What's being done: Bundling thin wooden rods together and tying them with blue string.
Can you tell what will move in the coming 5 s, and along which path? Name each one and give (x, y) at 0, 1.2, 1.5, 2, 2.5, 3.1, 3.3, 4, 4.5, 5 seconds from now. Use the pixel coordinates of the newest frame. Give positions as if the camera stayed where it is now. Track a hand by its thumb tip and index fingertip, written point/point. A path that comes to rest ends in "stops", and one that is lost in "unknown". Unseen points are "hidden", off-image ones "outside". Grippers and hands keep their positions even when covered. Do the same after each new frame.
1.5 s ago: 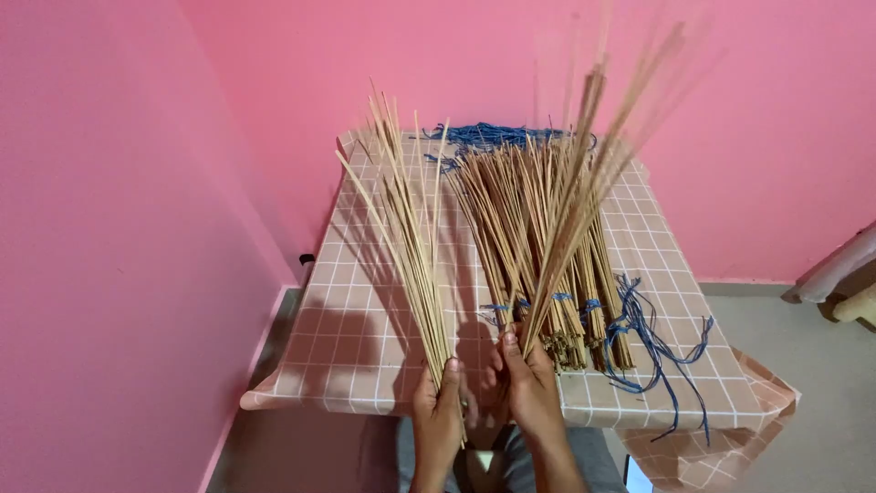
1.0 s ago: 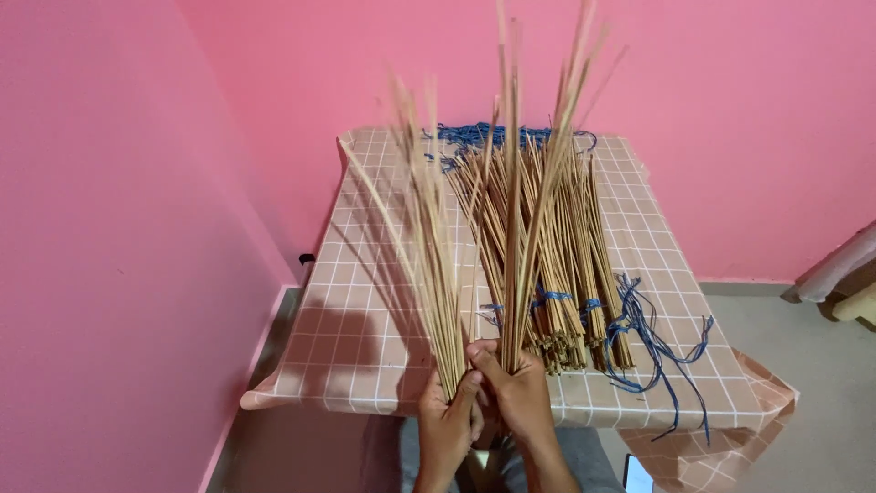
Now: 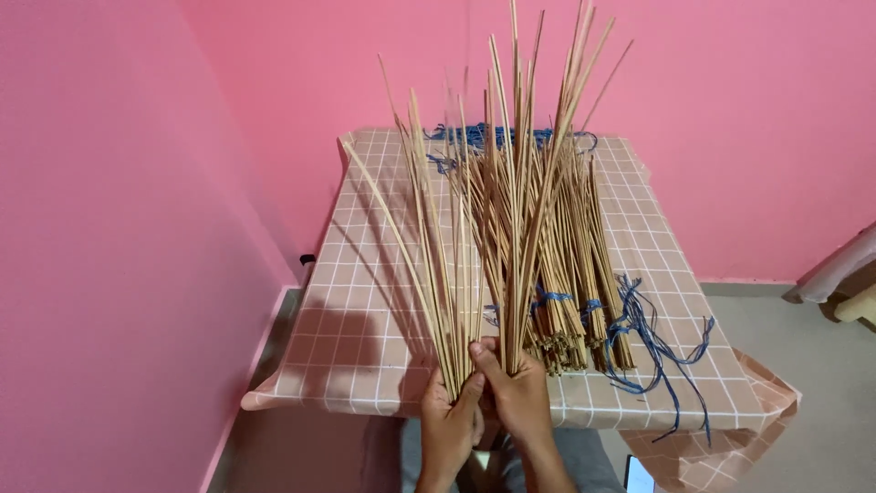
bundle of thin wooden rods: (523, 260) (525, 264) (541, 257) (533, 262) (566, 261) (527, 256) (563, 267) (511, 259) (544, 266) (514, 258)
left hand: (478, 376)/(472, 357) (481, 377)/(479, 367) (456, 367)/(465, 356) (476, 374)/(477, 364) (454, 368)/(468, 364) (470, 375)/(482, 369) (454, 371)/(466, 375) (462, 375)/(472, 369) (467, 375)/(464, 355) (457, 372)/(470, 373)
right hand: (479, 350)/(474, 351) (482, 354)/(474, 359) (506, 342)/(493, 352) (489, 347)/(481, 349) (514, 335)/(499, 352) (496, 349)/(483, 362) (512, 346)/(493, 353) (480, 352)/(471, 365) (496, 341)/(486, 367) (487, 350)/(476, 359)

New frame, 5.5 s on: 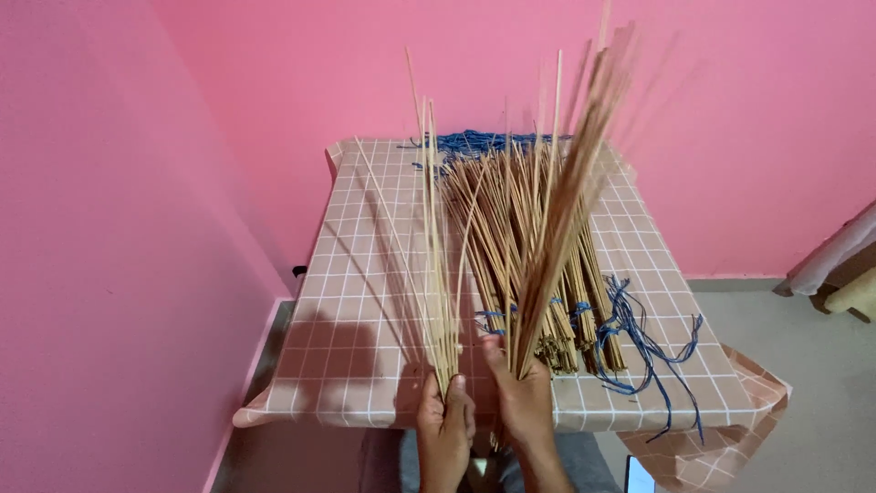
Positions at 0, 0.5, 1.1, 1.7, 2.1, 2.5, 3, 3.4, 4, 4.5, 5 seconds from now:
bundle of thin wooden rods: (545, 267) (515, 260) (538, 257) (561, 264) (533, 254) (534, 255) (522, 255) (491, 235) (481, 218) (456, 209) (406, 212)
left hand: (460, 381)/(462, 364) (459, 376)/(471, 373) (467, 379)/(469, 373) (452, 368)/(467, 375) (464, 376)/(476, 382) (452, 373)/(470, 384) (450, 381)/(455, 369) (456, 355)/(451, 312) (502, 258)/(495, 247) (488, 251)/(479, 255) (448, 224)/(411, 232)
right hand: (492, 347)/(484, 348) (483, 351)/(473, 361) (496, 341)/(481, 348) (507, 338)/(493, 353) (478, 349)/(472, 345) (493, 338)/(480, 359) (468, 354)/(469, 369) (461, 334)/(456, 357) (441, 297)/(437, 293) (442, 317)/(432, 314) (468, 331)/(463, 319)

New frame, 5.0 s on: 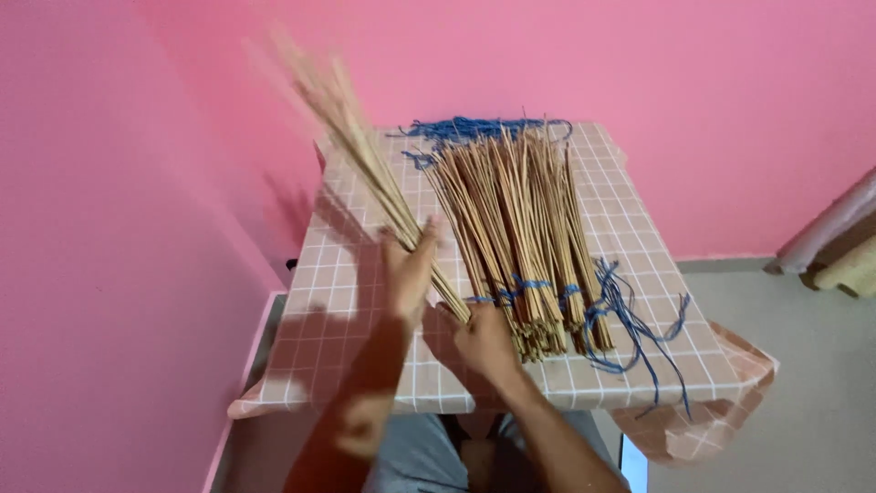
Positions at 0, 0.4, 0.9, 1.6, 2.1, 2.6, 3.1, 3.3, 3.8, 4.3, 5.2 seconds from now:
bundle of thin wooden rods: (394, 208) (373, 258) (352, 302) (340, 316) (338, 314) (392, 280) (404, 276) (398, 280) (369, 280) (372, 281) (358, 292)
blue string: hidden hidden hidden (622, 289) (660, 318) (584, 204) (519, 239) (520, 240) (525, 241) (515, 265) (622, 247)
left hand: (437, 219)/(400, 228) (454, 286)/(463, 254) (441, 298)/(441, 293) (450, 304)/(423, 313) (452, 294)/(422, 305) (486, 287)/(495, 200) (476, 269)/(488, 261) (478, 280)/(488, 268) (454, 283)/(458, 261) (466, 289)/(460, 271) (465, 287)/(462, 233)
right hand: (461, 325)/(455, 313) (488, 278)/(496, 281) (487, 289)/(497, 291) (632, 297)/(631, 286) (675, 328)/(666, 319) (604, 205)/(607, 193) (529, 227)/(527, 206) (545, 215)/(538, 207) (590, 212)/(589, 207) (545, 256)/(564, 265) (627, 250)/(647, 246)

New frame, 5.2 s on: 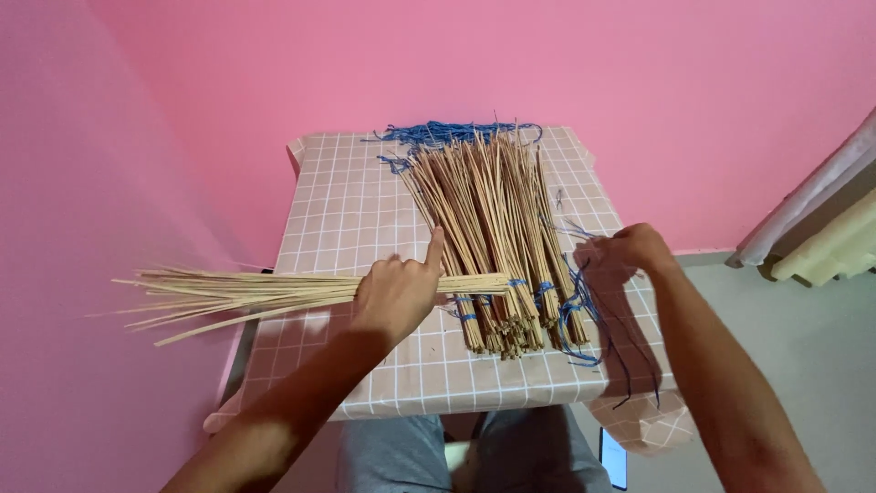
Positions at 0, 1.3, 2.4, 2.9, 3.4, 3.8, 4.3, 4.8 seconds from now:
bundle of thin wooden rods: (331, 289) (352, 295) (341, 293) (409, 271) (428, 264) (441, 281) (443, 280) (445, 275)
blue string: (583, 267) (478, 273) (461, 290) (495, 293) (495, 337) (491, 343) (493, 333) (496, 325)
left hand: (439, 281)/(434, 228) (432, 291)/(431, 295) (432, 292)/(435, 293) (485, 270)/(493, 279) (513, 301)/(487, 312) (518, 338)/(482, 328) (526, 334)/(497, 321) (526, 313)/(510, 310)
right hand: (595, 241)/(614, 237) (508, 275)/(492, 259) (463, 321)/(464, 316) (530, 288)/(520, 297) (519, 325)/(515, 321) (515, 325)/(507, 321) (520, 306)/(507, 306) (511, 336)/(521, 322)

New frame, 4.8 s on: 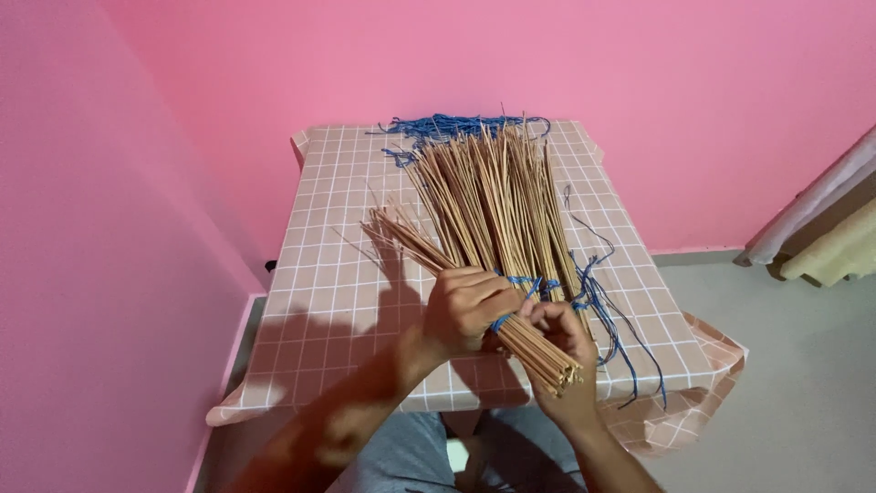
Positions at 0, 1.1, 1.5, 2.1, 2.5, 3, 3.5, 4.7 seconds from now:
bundle of thin wooden rods: (449, 271) (453, 263) (443, 257) (427, 279) stops
blue string: (500, 322) (526, 296) (516, 304) (503, 315) (498, 324) (499, 325) (504, 326) (490, 317)
left hand: (531, 310)/(514, 307) (522, 295)/(539, 286) (532, 286)/(543, 276) (507, 315)/(504, 301) (513, 317)/(502, 305) (517, 342)/(505, 312) (514, 352)/(504, 305) (473, 353)/(483, 298)
right hand: (514, 334)/(525, 320) (555, 353)/(527, 337) (539, 335)/(520, 314) (514, 350)/(500, 336) (513, 361)/(498, 344) (517, 362)/(501, 356) (520, 359)/(505, 345) (501, 345)/(492, 334)

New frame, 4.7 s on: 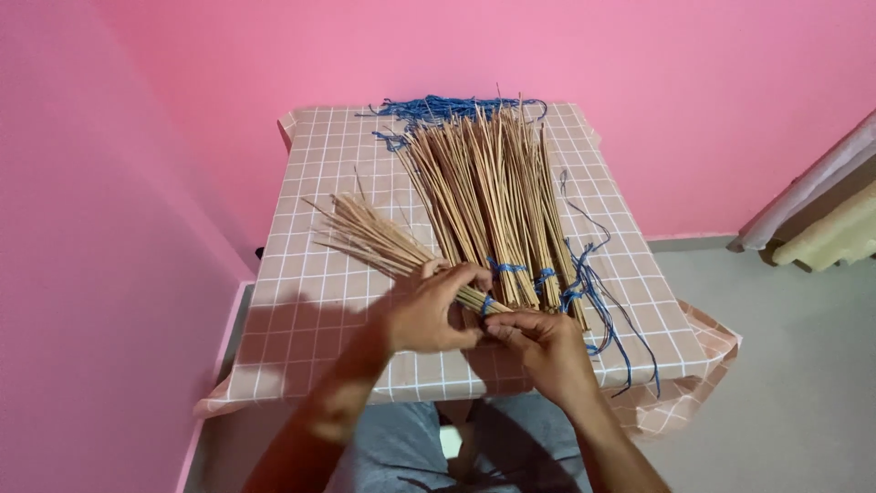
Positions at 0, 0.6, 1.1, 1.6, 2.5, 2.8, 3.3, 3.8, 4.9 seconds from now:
bundle of thin wooden rods: (424, 268) (420, 270) (422, 279) (414, 276) (406, 278) (405, 280) (400, 279) (403, 288) (394, 290)
blue string: (487, 304) (486, 309) (484, 311) (464, 309) (440, 326) (434, 327) (431, 331) (428, 342) (414, 350)
left hand: (469, 341)/(480, 285) (478, 321)/(480, 318) (475, 315)/(476, 314) (455, 309)/(454, 301) (431, 311)/(436, 309) (424, 313)/(429, 306) (421, 324)/(418, 319) (423, 328)/(425, 322) (407, 336)/(405, 314)
right hand: (497, 333)/(489, 322) (490, 335)/(484, 324) (491, 336)/(483, 320) (505, 366)/(483, 292) (458, 328)/(450, 328) (448, 322)/(436, 330) (441, 335)/(437, 332) (437, 341)/(435, 331) (421, 346)/(407, 341)

